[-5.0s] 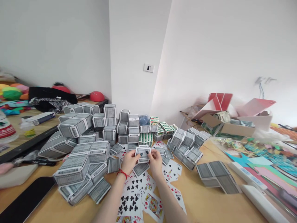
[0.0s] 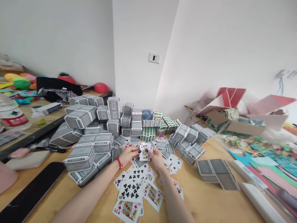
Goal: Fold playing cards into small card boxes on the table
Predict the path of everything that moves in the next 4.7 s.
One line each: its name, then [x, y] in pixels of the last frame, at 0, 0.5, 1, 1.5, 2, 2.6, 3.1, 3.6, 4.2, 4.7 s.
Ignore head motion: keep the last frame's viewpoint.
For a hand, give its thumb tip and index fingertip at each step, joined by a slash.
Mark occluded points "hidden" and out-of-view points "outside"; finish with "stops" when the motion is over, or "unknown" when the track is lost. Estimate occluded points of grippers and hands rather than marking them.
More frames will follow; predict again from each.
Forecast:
left hand: [142, 153]/[144, 151] [144, 154]/[142, 152] [142, 155]/[139, 154] [141, 155]/[137, 156] [140, 148]/[140, 153] [137, 150]/[138, 152] [139, 150]/[139, 152] [139, 150]/[140, 150] [140, 152]/[140, 154] [139, 150]/[138, 154]

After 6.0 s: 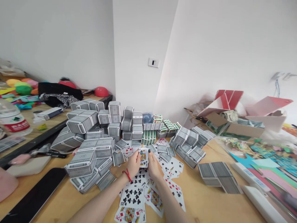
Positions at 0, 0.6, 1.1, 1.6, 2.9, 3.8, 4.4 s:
grey-backed playing card piece with court-card face: [144, 158] [141, 156] [143, 157] [144, 158] [144, 156] [141, 152] [143, 159]
left hand: [140, 154]/[140, 159] [137, 153]/[139, 154] [140, 154]/[142, 155] [140, 154]/[142, 153] [142, 156]/[142, 154] [136, 149]/[136, 151] [141, 154]/[142, 152]

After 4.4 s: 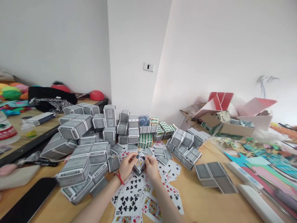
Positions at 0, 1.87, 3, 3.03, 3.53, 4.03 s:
left hand: [138, 158]/[139, 156] [137, 159]/[136, 158] [139, 162]/[139, 156] [139, 161]/[139, 157] [135, 157]/[134, 162] [135, 157]/[139, 154]

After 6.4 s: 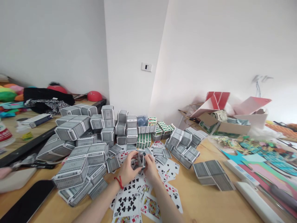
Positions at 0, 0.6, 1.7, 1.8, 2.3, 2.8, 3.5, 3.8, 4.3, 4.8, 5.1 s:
left hand: [139, 167]/[138, 153] [135, 169]/[142, 155] [136, 167]/[142, 154] [137, 168]/[143, 155] [137, 168]/[143, 153] [138, 160]/[139, 161] [141, 167]/[141, 155] [140, 167]/[140, 152] [138, 166]/[140, 153] stops
right hand: [145, 156]/[145, 159] [143, 156]/[145, 161] [140, 160]/[140, 154] [140, 160]/[139, 155] [141, 158]/[142, 154] [135, 167]/[139, 155] [144, 159]/[144, 150] [144, 162]/[142, 152] [143, 157]/[143, 165] stops

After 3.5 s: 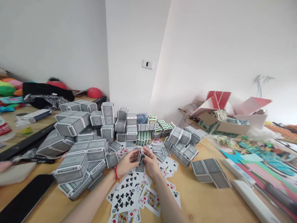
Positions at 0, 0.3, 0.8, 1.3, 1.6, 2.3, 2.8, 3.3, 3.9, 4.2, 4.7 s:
left hand: [140, 164]/[140, 152] [139, 163]/[139, 150] [137, 163]/[139, 150] [137, 162]/[139, 150] [136, 164]/[140, 151] [138, 160]/[137, 148] [134, 154]/[132, 160] [133, 152]/[132, 160] [132, 151]/[131, 163] [130, 155]/[131, 151] [130, 156]/[129, 147]
right hand: [143, 156]/[144, 148] [143, 159]/[141, 149] [142, 154]/[142, 162] [143, 154]/[143, 161] [142, 155]/[143, 163] [143, 155]/[142, 159] [135, 161]/[135, 160] [137, 157]/[137, 158] [136, 157]/[136, 160] [148, 152]/[151, 147] [136, 160]/[135, 156]

